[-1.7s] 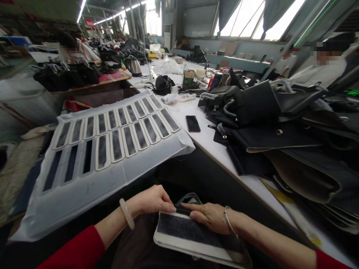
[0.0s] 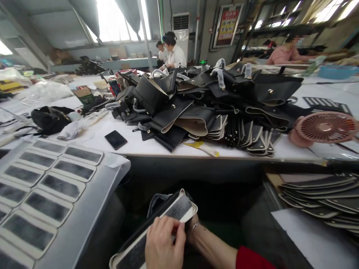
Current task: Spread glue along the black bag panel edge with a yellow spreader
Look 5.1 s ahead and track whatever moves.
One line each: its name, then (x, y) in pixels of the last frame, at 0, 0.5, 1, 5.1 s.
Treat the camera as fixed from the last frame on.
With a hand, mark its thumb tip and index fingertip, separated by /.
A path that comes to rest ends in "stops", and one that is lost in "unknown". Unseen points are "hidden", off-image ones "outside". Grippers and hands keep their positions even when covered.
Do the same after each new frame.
black bag with white-edged base panel: (154, 232) (156, 229) (157, 227) (170, 217)

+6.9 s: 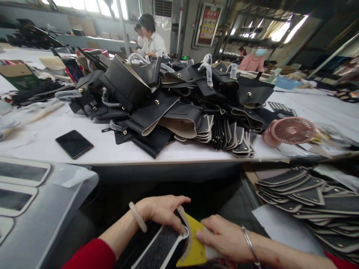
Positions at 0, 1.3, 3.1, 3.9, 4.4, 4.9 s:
yellow spreader with pale handle: (196, 244) (185, 240) (189, 216) (158, 203) (191, 200) (177, 203)
left hand: (185, 243)/(191, 201) (177, 235)/(187, 189) (167, 216)/(175, 211) (168, 215)/(178, 213) (167, 214)/(170, 211) (165, 213)/(163, 193)
right hand: (199, 235)/(205, 249) (180, 232)/(193, 257) (182, 219)/(172, 215) (160, 213)/(159, 210) (185, 204)/(189, 205) (161, 196)/(173, 193)

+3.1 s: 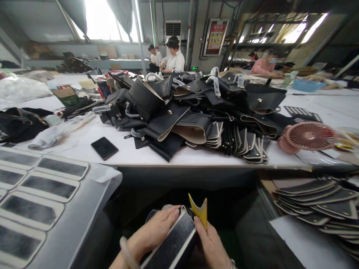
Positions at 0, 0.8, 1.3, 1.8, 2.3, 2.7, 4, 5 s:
black bag with white-edged base panel: (173, 241) (177, 239) (174, 239) (178, 233) (179, 233) (180, 235) (170, 246) (170, 248)
yellow spreader with pale handle: (201, 214) (172, 202) (202, 200) (189, 201) (190, 203) (192, 207) (191, 190) (186, 195)
left hand: (181, 209)/(188, 208) (182, 209)/(191, 210) (181, 208)/(183, 208) (179, 208)/(177, 192) (181, 208)/(183, 212) (181, 209)/(184, 212) (181, 212)/(180, 219) (181, 212)/(185, 215)
right hand: (194, 214)/(185, 213) (174, 211)/(173, 209) (197, 202)/(201, 205) (175, 193)/(185, 193) (174, 196)/(185, 195) (176, 197)/(188, 199) (189, 189)/(181, 193) (186, 210)/(182, 207)

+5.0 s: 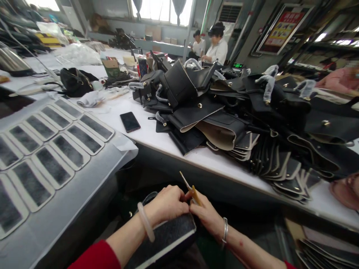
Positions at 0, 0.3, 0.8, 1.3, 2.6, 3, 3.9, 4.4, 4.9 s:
black bag with white-edged base panel: (165, 236) (148, 253) (125, 266) (128, 261) (120, 267) (122, 267) (117, 265) (127, 256) (140, 256)
yellow spreader with pale handle: (194, 195) (195, 200) (164, 221) (109, 236) (109, 244) (117, 246) (97, 228) (100, 246) (112, 221)
left hand: (185, 209)/(188, 214) (151, 210)/(157, 196) (83, 266)/(115, 256) outside/(104, 244) outside/(98, 245) outside/(105, 245) outside/(105, 249) (92, 261)/(106, 244) (94, 261)/(108, 241)
right hand: (190, 209)/(187, 205) (191, 214)/(187, 198) (154, 216)/(167, 212) (92, 239)/(112, 225) (83, 258)/(104, 235) (96, 253)/(114, 237) (78, 262)/(92, 241) (93, 262)/(95, 257) (102, 249)/(112, 214)

